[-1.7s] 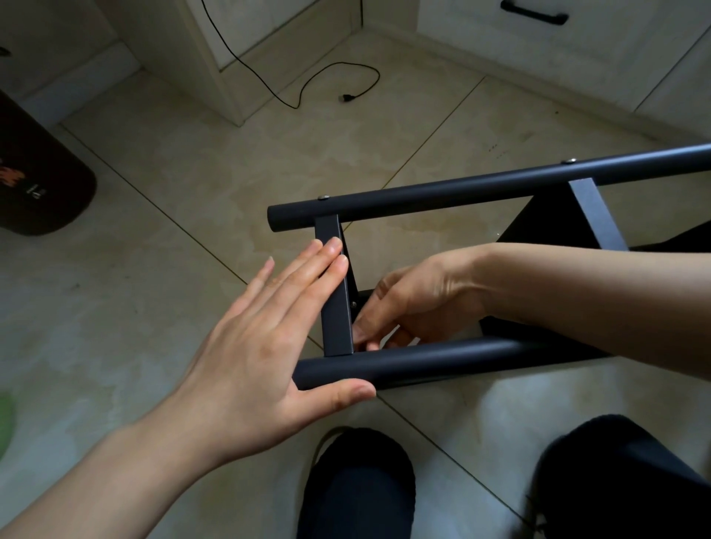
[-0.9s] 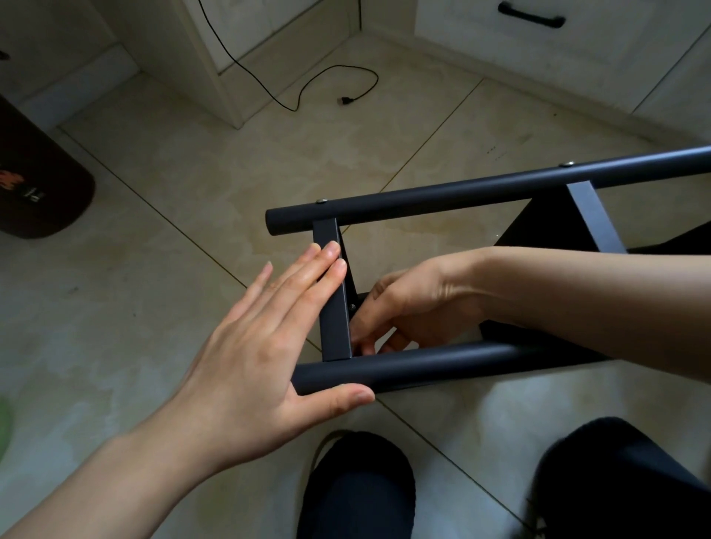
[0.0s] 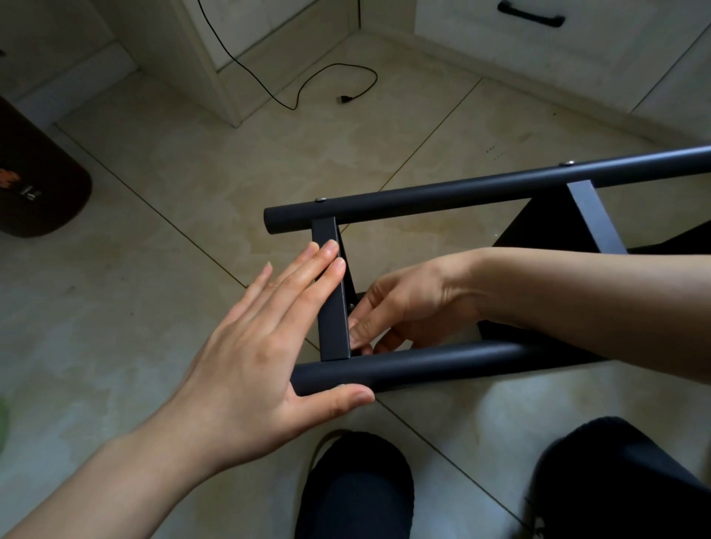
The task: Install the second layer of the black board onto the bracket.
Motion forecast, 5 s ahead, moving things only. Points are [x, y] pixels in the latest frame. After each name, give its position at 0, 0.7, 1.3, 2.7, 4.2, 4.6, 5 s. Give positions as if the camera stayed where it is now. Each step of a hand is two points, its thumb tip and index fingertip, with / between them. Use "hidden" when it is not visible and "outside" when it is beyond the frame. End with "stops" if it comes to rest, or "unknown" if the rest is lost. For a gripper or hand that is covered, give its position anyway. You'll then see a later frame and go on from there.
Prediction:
black three-tier shelf rack: [554, 233] [553, 233] [538, 291] [552, 246] [549, 231] [549, 229] [576, 240]
left hand: [377, 385]/[343, 261] [364, 390]/[342, 261] [377, 385]/[350, 260] [377, 379]/[349, 269] [376, 378]/[350, 270] [377, 379]/[349, 269] [378, 397]/[334, 269]
right hand: [341, 344]/[341, 355] [342, 343]/[342, 355] [339, 184]/[323, 183] [373, 301]/[367, 315] [348, 346]/[346, 358] [350, 341]/[351, 357] [361, 334]/[345, 343]

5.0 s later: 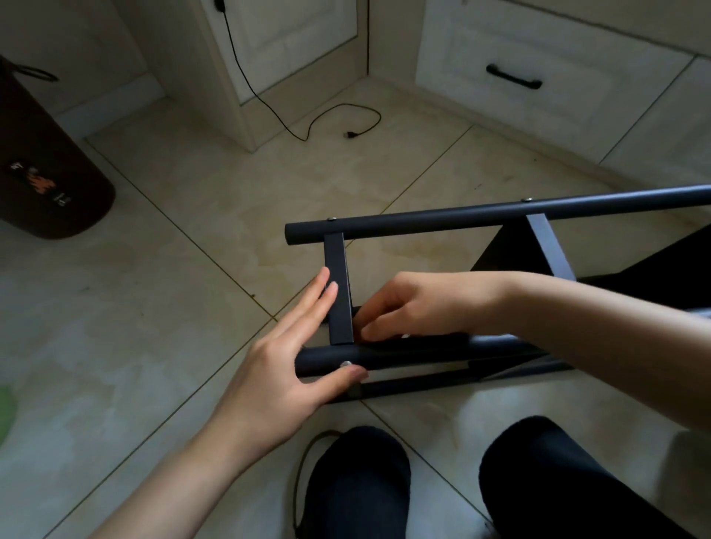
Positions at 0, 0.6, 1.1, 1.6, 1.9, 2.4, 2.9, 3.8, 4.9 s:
black three-tier shelf rack: [522, 261] [527, 291] [534, 262] [685, 261] hidden hidden hidden hidden hidden
left hand: [368, 376]/[339, 275] [364, 378]/[349, 331] [334, 354]/[338, 333] [344, 94]/outside unknown
right hand: [356, 329]/[343, 338] [353, 371]/[350, 349] [348, 332]/[355, 329] outside unknown

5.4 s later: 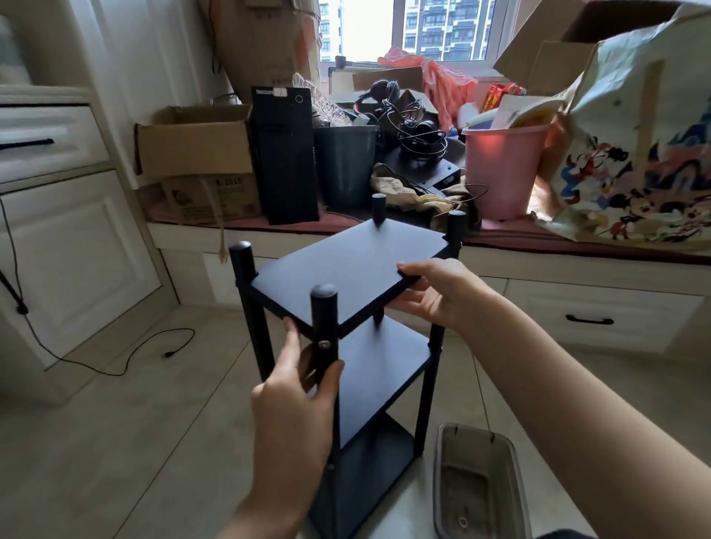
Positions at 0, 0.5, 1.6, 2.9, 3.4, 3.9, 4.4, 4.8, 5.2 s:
black three-tier shelf rack: [361, 372] [366, 352] [374, 372] [390, 376] [401, 367] [404, 367] [399, 372] [381, 379] [373, 388]
left hand: [342, 368]/[288, 313] [392, 361]/[351, 340] [432, 394]/[432, 381] [429, 409]/[425, 403] [432, 412]/[430, 407] [434, 412]/[435, 407] [433, 410]/[434, 406] [430, 412]/[428, 407] [427, 410]/[421, 410]
right hand: [396, 275]/[396, 275] [409, 259]/[405, 261] [459, 354]/[452, 346] outside outside outside [468, 523]/[461, 521] [452, 471]/[461, 475] [462, 412]/[460, 422]

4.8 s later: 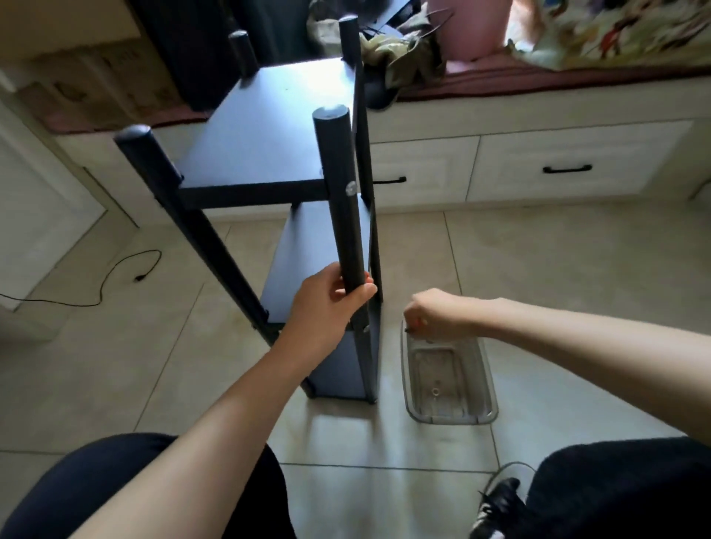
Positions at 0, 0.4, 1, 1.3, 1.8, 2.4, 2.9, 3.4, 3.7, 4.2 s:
black three-tier shelf rack: [317, 256] [308, 266] [273, 274] [282, 270] [318, 288] [326, 284] [323, 281] [311, 289] [300, 290] [294, 292]
small silver wrench: hidden [395, 293] [344, 224] [338, 198] [340, 143] [316, 122] [307, 111] [291, 125] [284, 121] [273, 123]
left hand: [372, 280]/[370, 276] [367, 278]/[363, 280] [278, 227]/[276, 202] [281, 208]/[285, 196] [299, 199]/[309, 195] [302, 205]/[313, 212] [296, 207]/[304, 204] [277, 213]/[290, 213] [267, 217]/[283, 223] [263, 221]/[276, 220]
right hand: [409, 331]/[419, 332] [401, 273]/[399, 283] [354, 208]/[341, 230] [348, 202]/[347, 216] [332, 159]/[328, 169] [315, 126]/[308, 147] [302, 113]/[292, 121] [285, 135]/[280, 140] [283, 135]/[274, 135] [264, 136]/[262, 138]

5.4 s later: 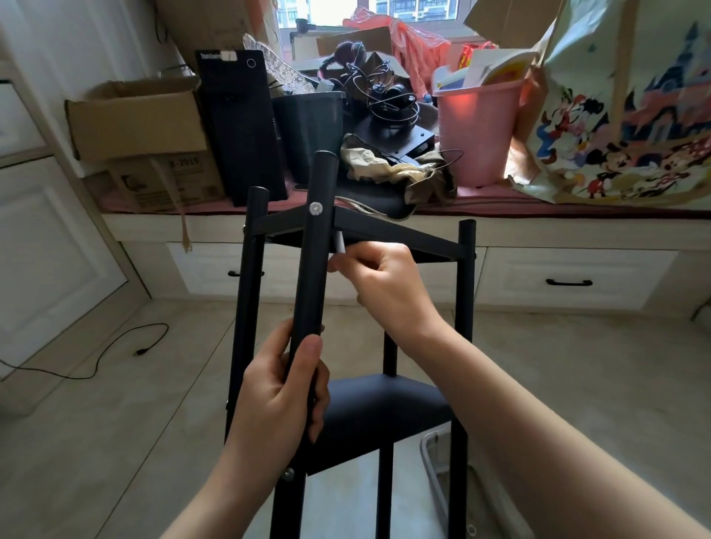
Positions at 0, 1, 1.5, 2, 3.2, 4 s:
small silver wrench: [339, 243] [339, 240] [339, 239] [342, 245] hidden [361, 259]
right hand: [336, 255]/[325, 266] [332, 250]/[321, 268] [331, 248]/[321, 270] [344, 257]/[330, 269] [314, 252]/[305, 269] [365, 276]/[355, 289]

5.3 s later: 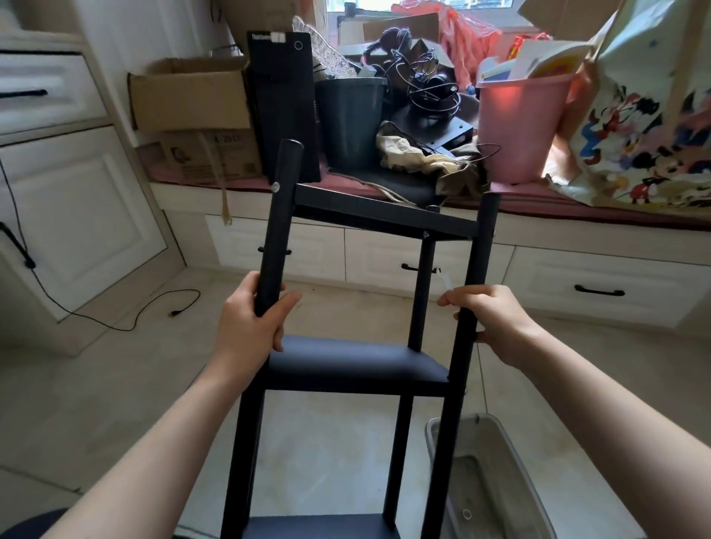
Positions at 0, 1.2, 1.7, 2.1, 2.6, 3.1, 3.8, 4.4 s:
black three-tier shelf rack: [350, 367] [312, 363] [306, 349] [334, 355] [354, 372] [367, 382] [366, 383] [367, 390]
small silver wrench: [446, 282] [365, 267] [343, 251] [337, 238] [362, 223] [369, 219] [365, 221] [355, 224]
left hand: [294, 291]/[280, 298] [308, 320]/[294, 276] [376, 325]/[370, 318] [361, 296]/[361, 318] [341, 298]/[341, 327] [348, 304]/[354, 321] [344, 306]/[341, 337] [334, 291]/[342, 334]
right hand: [445, 295]/[437, 304] [366, 285]/[357, 296] [345, 270]/[333, 281] [342, 259]/[327, 271] [361, 245]/[352, 259] [366, 233]/[354, 242] [359, 235]/[349, 243] [348, 238]/[338, 255]

